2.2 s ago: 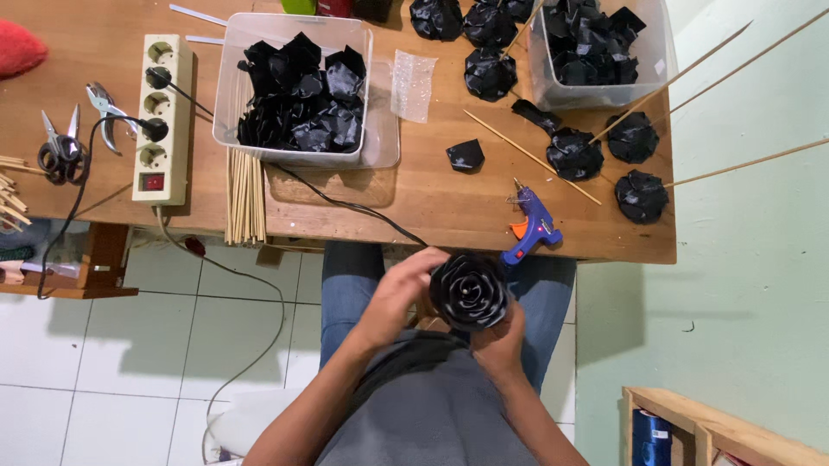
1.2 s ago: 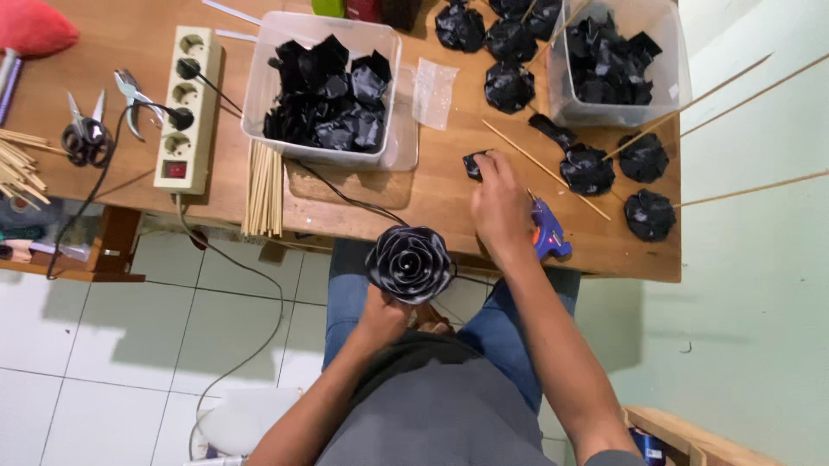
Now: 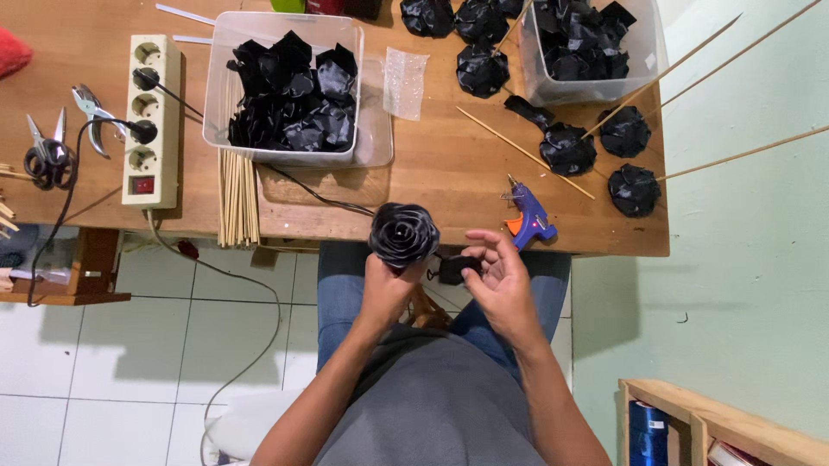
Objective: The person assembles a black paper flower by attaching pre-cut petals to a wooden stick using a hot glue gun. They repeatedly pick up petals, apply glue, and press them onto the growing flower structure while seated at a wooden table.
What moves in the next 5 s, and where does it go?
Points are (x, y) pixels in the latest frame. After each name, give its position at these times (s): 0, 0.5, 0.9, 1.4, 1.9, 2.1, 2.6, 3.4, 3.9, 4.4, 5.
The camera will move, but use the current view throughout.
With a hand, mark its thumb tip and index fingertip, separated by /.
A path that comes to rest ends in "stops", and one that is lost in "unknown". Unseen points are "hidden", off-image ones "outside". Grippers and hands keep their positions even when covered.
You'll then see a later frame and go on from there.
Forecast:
black rose on a wooden stick: (403, 234) (436, 252) (425, 247) (393, 217) (400, 223) (402, 223) (392, 220) (411, 233) (439, 266) (465, 292) (474, 324)
black petal: (457, 269) (471, 267) (462, 271) (438, 248) (441, 249) (443, 249) (433, 248) (442, 266) hidden hidden hidden
blue hot glue gun: (528, 214) (531, 215) (526, 226) (542, 263) (483, 288) (483, 288) (493, 290) (510, 272) (521, 222) (529, 218) (529, 218)
left hand: (424, 253)/(427, 256) (433, 263)/(432, 265) (439, 268)/(434, 263) (422, 236)/(420, 220) (434, 241)/(427, 224) (432, 248)/(425, 231) (420, 234)/(418, 219) (428, 258)/(425, 254) (448, 294)/(437, 286) (464, 323)/(457, 313) (466, 339)/(444, 338)
right hand: (463, 269)/(470, 231) (509, 238)/(527, 269) (512, 254)/(510, 260) (517, 284)/(515, 258) (467, 294)/(472, 296) (469, 291)/(475, 300) (476, 291)/(488, 306) (497, 276)/(503, 297) (517, 242)/(510, 234) (507, 271)/(502, 253) (466, 336)/(447, 318)

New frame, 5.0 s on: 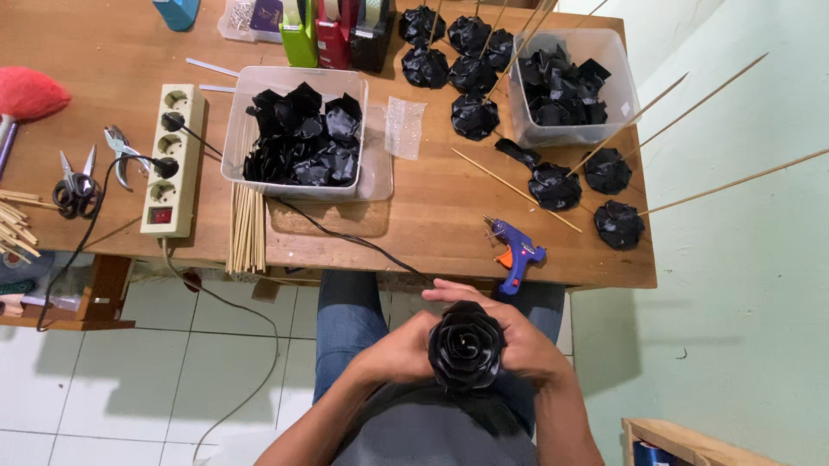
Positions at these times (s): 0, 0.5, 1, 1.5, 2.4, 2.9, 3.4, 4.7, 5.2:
black rose on a wooden stick: (466, 346) (544, 290) (604, 289) (484, 326) (464, 312) (457, 313) (456, 315) (445, 323) (458, 318)
black petal: hidden (459, 354) (416, 321) (408, 282) (431, 294) (430, 293) hidden hidden hidden
left hand: (460, 363)/(439, 362) (462, 343)/(455, 346) (418, 307)/(411, 317) (394, 271)/(397, 269) (420, 290)/(421, 292) (421, 293)/(427, 296) (421, 309)/(431, 299) (438, 294)/(439, 294) (438, 314)/(454, 299)
right hand: (456, 354)/(440, 338) (506, 289)/(495, 271) (559, 295)/(587, 265) (471, 330)/(473, 331) (455, 314)/(471, 336) (450, 321)/(462, 322) (455, 316)/(463, 329) (437, 312)/(441, 316) (450, 318)/(455, 320)

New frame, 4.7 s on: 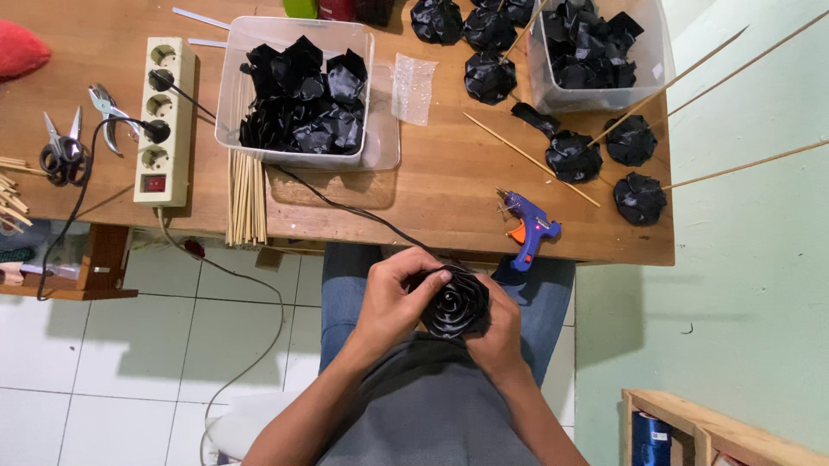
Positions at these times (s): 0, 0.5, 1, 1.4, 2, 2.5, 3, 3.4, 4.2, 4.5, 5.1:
black rose on a wooden stick: (455, 303) (469, 298) (468, 301) (468, 292) (459, 290) (446, 305) (445, 304) (464, 288) (453, 291) (442, 294) (439, 297)
left hand: (448, 273)/(449, 273) (448, 294)/(465, 279) (460, 303)/(460, 296) (435, 289)/(453, 292) (438, 290)/(444, 268) (446, 276)/(445, 280) (443, 283)/(441, 284) (439, 287)/(445, 280) (438, 282)/(441, 278) (429, 275)/(435, 272) (431, 279)/(434, 262)
right hand: (447, 292)/(451, 296) (460, 297)/(464, 299) (458, 299)/(463, 316) (467, 294)/(464, 304) (461, 284)/(458, 291) (450, 299)/(446, 301) (446, 298)/(450, 297) (474, 290)/(475, 293) (465, 285)/(462, 288) (458, 289)/(457, 295) (456, 288)/(463, 306)

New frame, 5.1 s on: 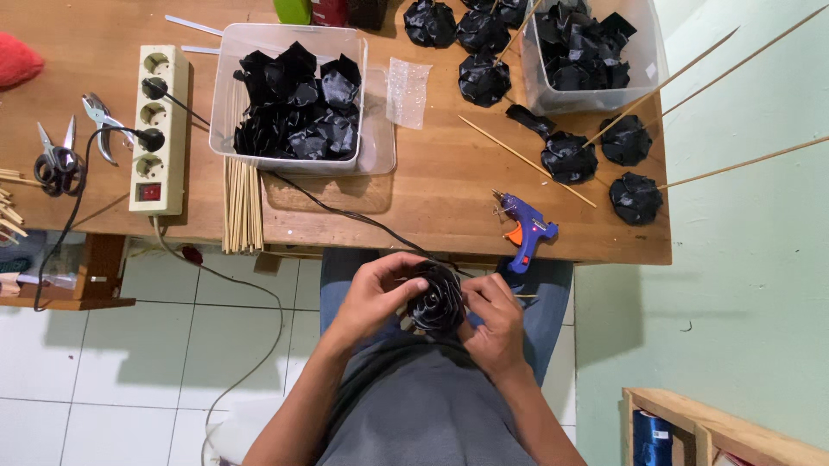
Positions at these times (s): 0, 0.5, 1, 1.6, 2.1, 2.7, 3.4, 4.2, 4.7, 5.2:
black rose on a wooden stick: (437, 302) (437, 304) (430, 293) (427, 294) (427, 298) (425, 305) (422, 318) (465, 332) (400, 272) (472, 223)
left hand: (428, 283)/(431, 267) (433, 284)/(433, 275) (427, 273)/(425, 276) (427, 278)/(434, 266) (423, 277)/(432, 277) (426, 292)/(441, 277) (431, 300)/(446, 288) (473, 336)/(481, 304) (433, 277)/(437, 278) (440, 279)/(450, 280)
right hand: (453, 293)/(460, 310) (447, 298)/(449, 310) (444, 306)/(454, 305) (459, 298)/(458, 307) (460, 298)/(454, 305) (460, 303)/(459, 313) (447, 312)/(444, 317) (453, 317)/(441, 314) (449, 310)/(445, 296) (528, 214)/(511, 215)

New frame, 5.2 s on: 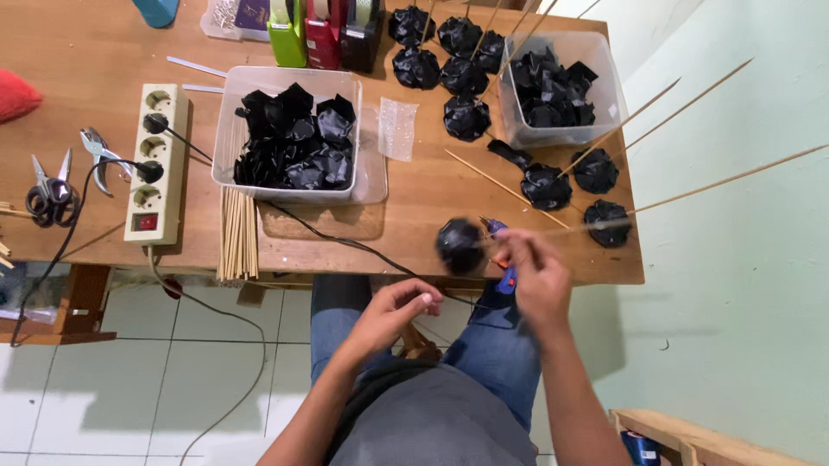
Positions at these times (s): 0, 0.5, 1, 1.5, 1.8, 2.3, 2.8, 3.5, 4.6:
black rose on a wooden stick: (461, 246) (480, 162) stops
blue hot glue gun: (504, 252) (504, 252) (504, 252) (504, 252) (504, 252) (504, 252) (504, 252) (504, 252) (450, 211)
translucent white glue stick: (203, 88) (203, 88) (203, 88) (203, 88) (203, 88) (236, 42) outside (520, 218) (516, 273)
left hand: (433, 299)/(442, 300) (410, 288)/(424, 311) (402, 280)/(413, 296) (310, 178)/(326, 190) (175, 54)/(196, 62) (229, 105)/(229, 103) (192, 12)/(188, 3) (449, 263)/(456, 256) (447, 249)/(438, 238)
right hand: (513, 236)/(498, 237) (505, 127)/(496, 136) (548, 208)/(550, 212) (563, 220)/(555, 255) (570, 220)/(553, 249) (566, 217)/(549, 249) (566, 218)/(550, 247) (562, 229)/(554, 214) (513, 250)/(491, 252)

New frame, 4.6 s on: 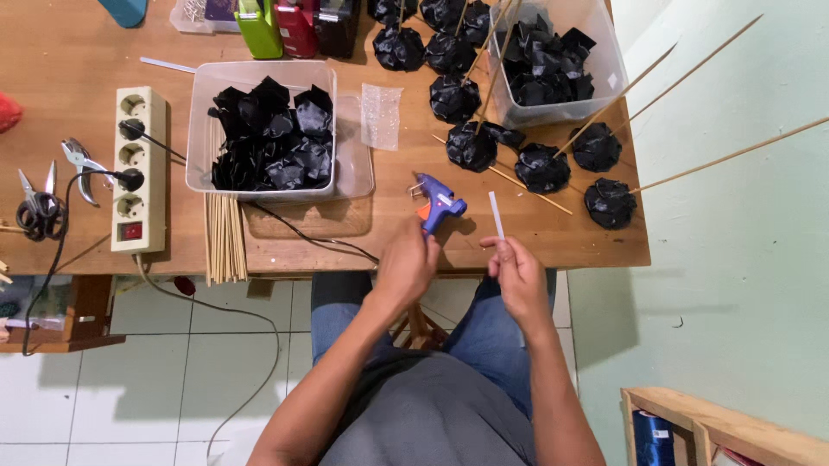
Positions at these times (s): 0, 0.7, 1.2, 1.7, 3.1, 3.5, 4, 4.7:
blue hot glue gun: (439, 202) (421, 207) (423, 209) (433, 216) stops
translucent white glue stick: (508, 265) (509, 273) (523, 279) (532, 276) (530, 263) stops
wooden skewer: (504, 176) (504, 176) (504, 176) (504, 176) (503, 175) (514, 182) (506, 184) (474, 196)
left hand: (434, 244)/(426, 232) (429, 252)/(418, 236) (435, 257)/(421, 241) (432, 257)/(422, 238) (452, 255)/(432, 242) stops
right hand: (502, 242)/(480, 245) (487, 256)/(482, 247) (490, 259)/(483, 246) (499, 250)/(491, 269) (543, 206)/(551, 199) (551, 218)/(555, 218) (547, 219)/(551, 217) (519, 198)/(518, 195)

